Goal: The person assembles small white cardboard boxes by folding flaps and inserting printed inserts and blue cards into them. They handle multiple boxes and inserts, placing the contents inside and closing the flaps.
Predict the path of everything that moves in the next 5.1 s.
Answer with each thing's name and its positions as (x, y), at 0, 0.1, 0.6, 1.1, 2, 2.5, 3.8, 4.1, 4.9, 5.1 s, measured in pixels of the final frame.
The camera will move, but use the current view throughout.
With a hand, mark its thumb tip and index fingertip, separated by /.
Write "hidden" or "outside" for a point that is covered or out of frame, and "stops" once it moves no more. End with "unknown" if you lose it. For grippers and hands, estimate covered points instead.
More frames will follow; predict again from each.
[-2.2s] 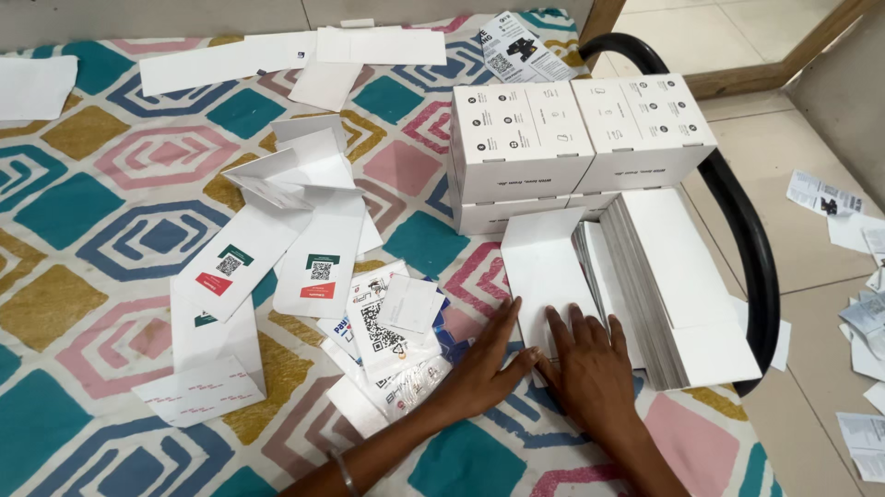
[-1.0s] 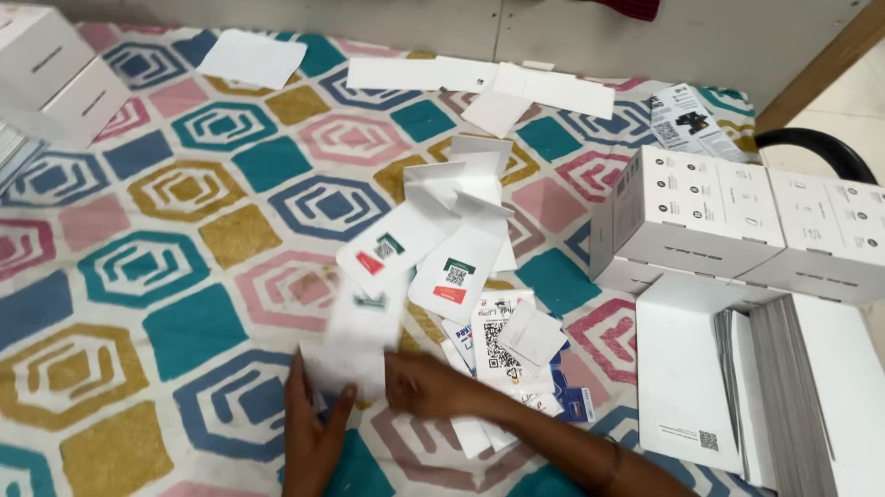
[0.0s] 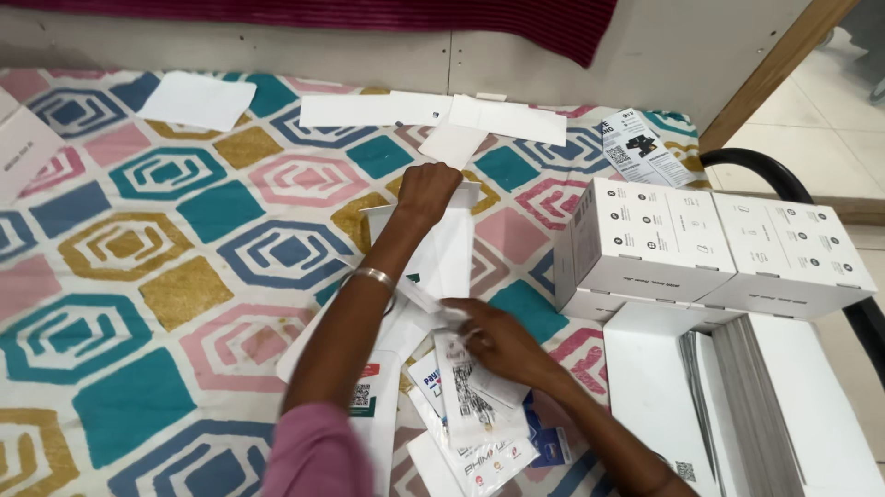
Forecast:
folded white QR stand card: (315, 338) (315, 338) (315, 338) (315, 338) (315, 338) (315, 338) (315, 338) (359, 386) (536, 465) (573, 457)
folded white QR stand card: (408, 324) (414, 342) (414, 342) (414, 342) (414, 342) (414, 342) (426, 357) (490, 412) (579, 391) (612, 395)
plain folded white card: (422, 248) (440, 252) (697, 404) (697, 450) (689, 401) (691, 401) (743, 467) stops
left hand: (440, 185)/(447, 185) (448, 186)/(455, 187) (706, 334)/(734, 326) (693, 387)/(670, 325) (682, 429)/(639, 376) (687, 447)/(652, 385) (422, 432)/(419, 399) (448, 435)/(421, 383) outside/(660, 455) outside/(696, 462)
right hand: (475, 338)/(448, 297) (511, 323)/(496, 280) (692, 399)/(766, 349) outside/(685, 455) outside/(681, 439) outside/(684, 433) (467, 323)/(443, 296) (535, 348)/(510, 328) (670, 401)/(624, 380) (666, 434)/(656, 394)

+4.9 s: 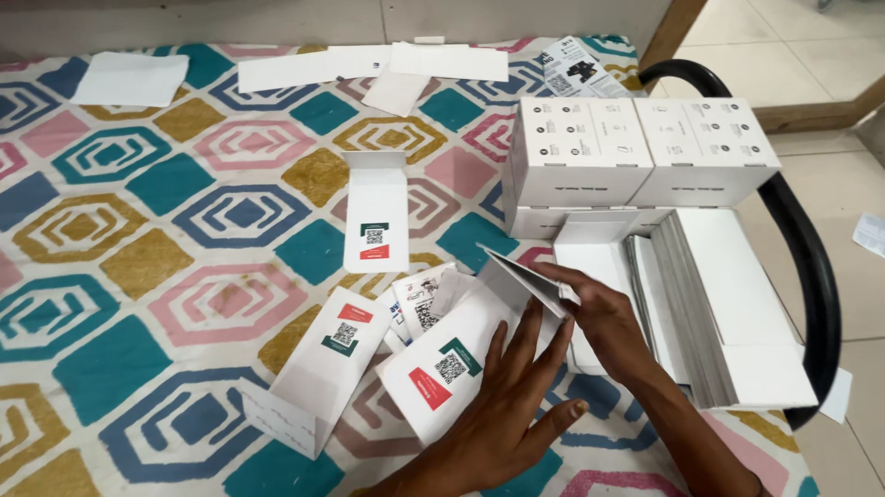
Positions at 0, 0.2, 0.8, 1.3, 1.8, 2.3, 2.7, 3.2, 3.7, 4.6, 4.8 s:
folded white QR stand card: (466, 348) (503, 341) (605, 376) (624, 318) (621, 295) (602, 287) (594, 277) (601, 280) stops
folded white QR stand card: (514, 293) (548, 295) (606, 369) (619, 323) (615, 310) (606, 304) (601, 298) (605, 305) hidden hidden hidden
folded white QR stand card: (376, 217) (376, 217) (376, 217) (376, 217) (376, 217) (376, 217) (376, 217) (376, 217) (385, 200) (556, 333) (617, 352)
left hand: (582, 406)/(561, 317) (602, 395)/(597, 325) (579, 284)/(588, 246) (570, 266)/(590, 254) (550, 268)/(540, 224) (556, 290)/(546, 237) (558, 288)/(541, 230) (565, 283)/(545, 226) (428, 244)/(410, 212) (596, 410)/(558, 343) (622, 423)/(613, 372)
right hand: (581, 281)/(544, 270) (585, 316)/(576, 283) (619, 296)/(614, 264) (594, 420)/(593, 346) (625, 381)/(596, 331) (589, 389)/(586, 322) (588, 368)/(595, 308) (600, 298)/(623, 267) (568, 320)/(572, 297) (585, 379)/(595, 322) (648, 394)/(658, 345)

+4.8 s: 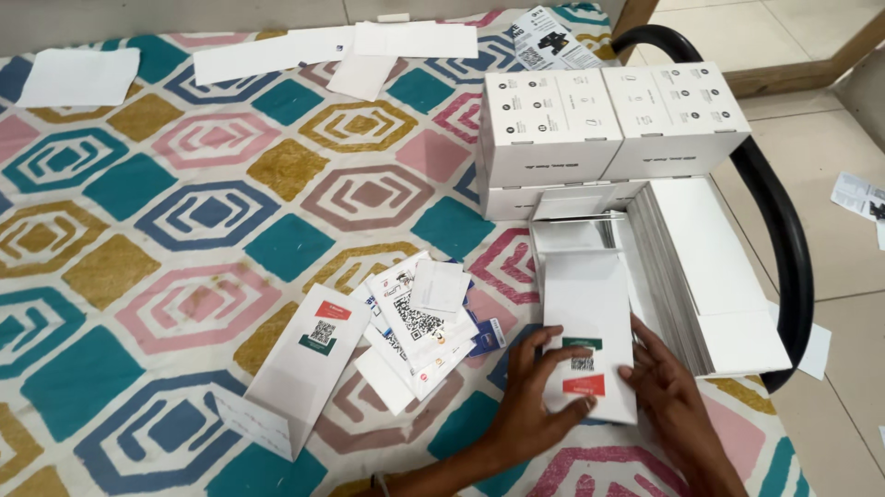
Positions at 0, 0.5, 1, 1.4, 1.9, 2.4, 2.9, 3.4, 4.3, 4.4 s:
folded white QR stand card: (303, 364) (303, 364) (303, 364) (303, 364) (303, 364) (306, 367) (295, 365) (423, 327) (571, 285) (570, 285)
folded white QR stand card: (585, 331) (579, 304) (575, 288) (573, 289) (576, 292) (576, 292) (576, 292) (576, 292) hidden hidden
left hand: (594, 400)/(584, 351) (558, 383)/(543, 309) (550, 347)/(534, 289) (550, 348)/(534, 289) (550, 347)/(550, 304) (355, 458)/(333, 429) (283, 435)/(241, 400) (360, 302)/(375, 268) (550, 315)/(538, 274) (548, 314)/(538, 275)
right hand: (620, 369)/(630, 320) (578, 389)/(590, 319) (557, 363)/(579, 298) (558, 364)/(577, 302) (555, 358)/(575, 296) (393, 398)/(345, 349) (349, 387)/(274, 335) (447, 400)/(418, 285) (546, 316)/(584, 273) (545, 314)/(584, 273)

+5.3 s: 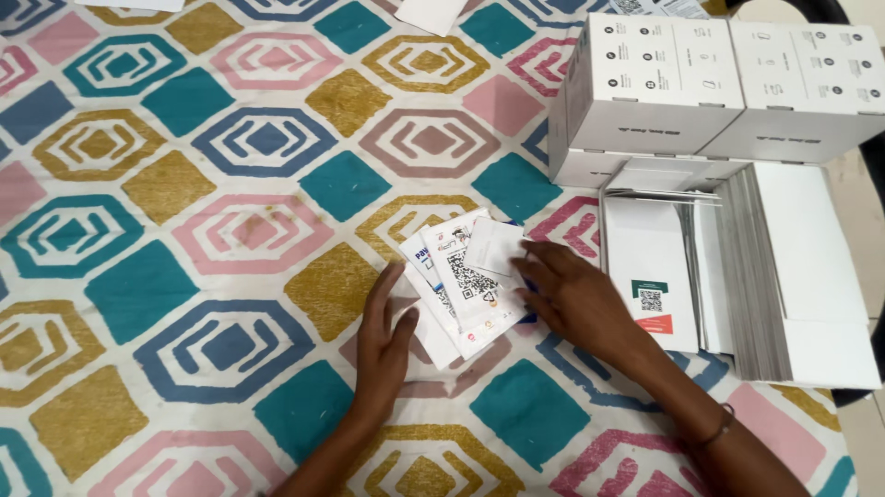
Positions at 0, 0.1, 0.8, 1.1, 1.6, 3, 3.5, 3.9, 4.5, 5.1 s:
bunch of BHIM UPI QR inserts: (467, 280) (464, 281) (501, 275) (497, 285) (522, 301) (507, 275) (625, 267) (658, 268) (650, 274) (654, 252)
small square QR sticker: (496, 247) (494, 245) (529, 229) (527, 236) (572, 242) stops
left hand: (415, 313)/(400, 264) (409, 336)/(392, 288) (459, 290)/(439, 246) (478, 303)/(443, 255) (456, 292)/(464, 258) (468, 292)/(478, 286) (586, 293)/(586, 247) (629, 300)/(631, 240) (617, 285)/(614, 237) (629, 312)/(633, 247)
right hand: (520, 297)/(515, 261) (495, 302)/(485, 274) (521, 307)/(532, 258) (505, 322)/(513, 270) (536, 302)/(544, 239) (536, 291)/(523, 285) (665, 299)/(690, 247) (698, 290)/(726, 243) (652, 339)/(668, 281) (681, 312)/(686, 256)

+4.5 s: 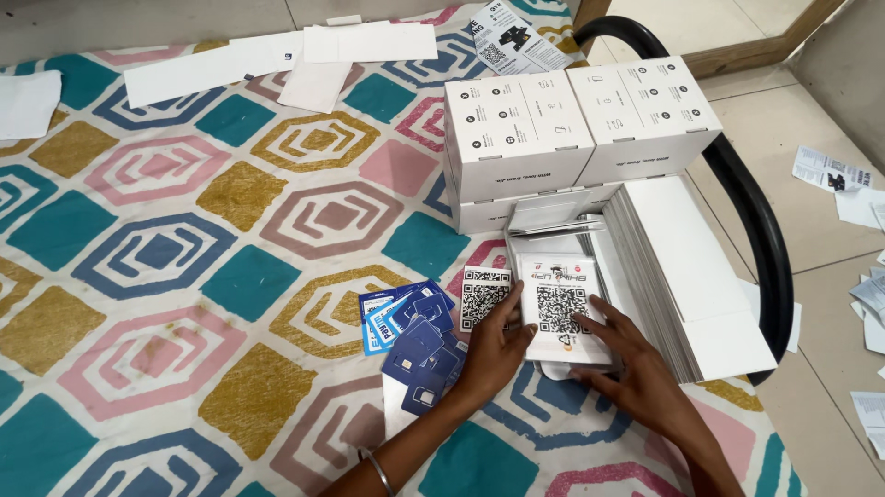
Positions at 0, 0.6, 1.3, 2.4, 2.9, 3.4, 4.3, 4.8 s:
bunch of BHIM UPI QR inserts: (563, 308) (560, 287) stops
small square QR sticker: (484, 298) (484, 298) (484, 298) (475, 305) (468, 306) (470, 304) (569, 269) (569, 267)
left hand: (534, 329)/(521, 283) (550, 352)/(539, 290) (551, 348)/(545, 301) (395, 330)/(390, 304) (450, 291)/(446, 258) (439, 295)/(470, 274) (509, 306)/(511, 283) (513, 308)/(523, 285)
right hand: (575, 376)/(576, 315) (594, 343)/(585, 289) (592, 340)/(577, 301) (492, 351)/(473, 314) (480, 342)/(454, 274) (474, 347)/(443, 258) (577, 301)/(570, 280) (569, 292)/(568, 278)

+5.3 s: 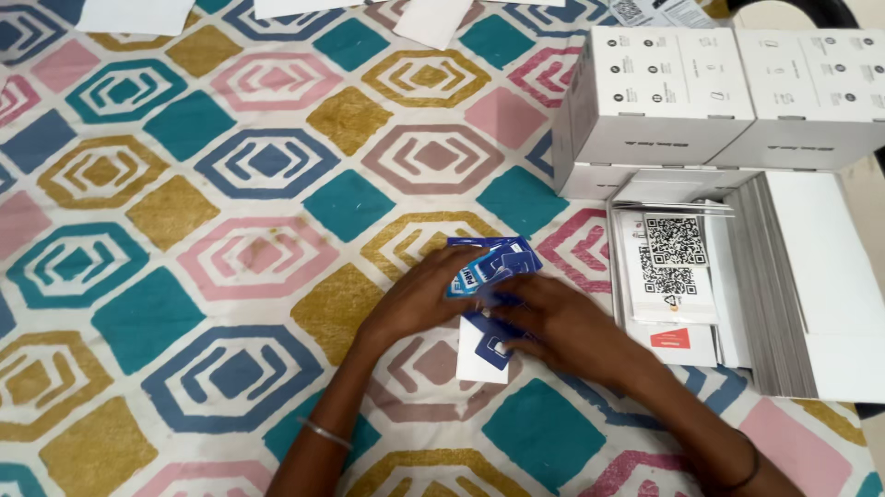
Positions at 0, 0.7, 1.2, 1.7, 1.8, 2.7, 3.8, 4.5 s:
small plain white card: (480, 358) (479, 348) (560, 307) (685, 252) (689, 243) (676, 231) (656, 231) (656, 231)
left hand: (479, 307)/(484, 244) (466, 359)/(461, 291) (534, 326)/(523, 265) (631, 236)/(635, 229) (631, 238)/(619, 220) (646, 253)/(638, 240) (469, 329)/(489, 244) (460, 229)/(470, 213)
right hand: (510, 350)/(498, 315) (497, 390)/(477, 333) (589, 331)/(590, 315) (704, 281)/(705, 261) (706, 273)/(705, 253) (684, 264)/(691, 244) (513, 319)/(505, 235) (515, 294)/(510, 237)

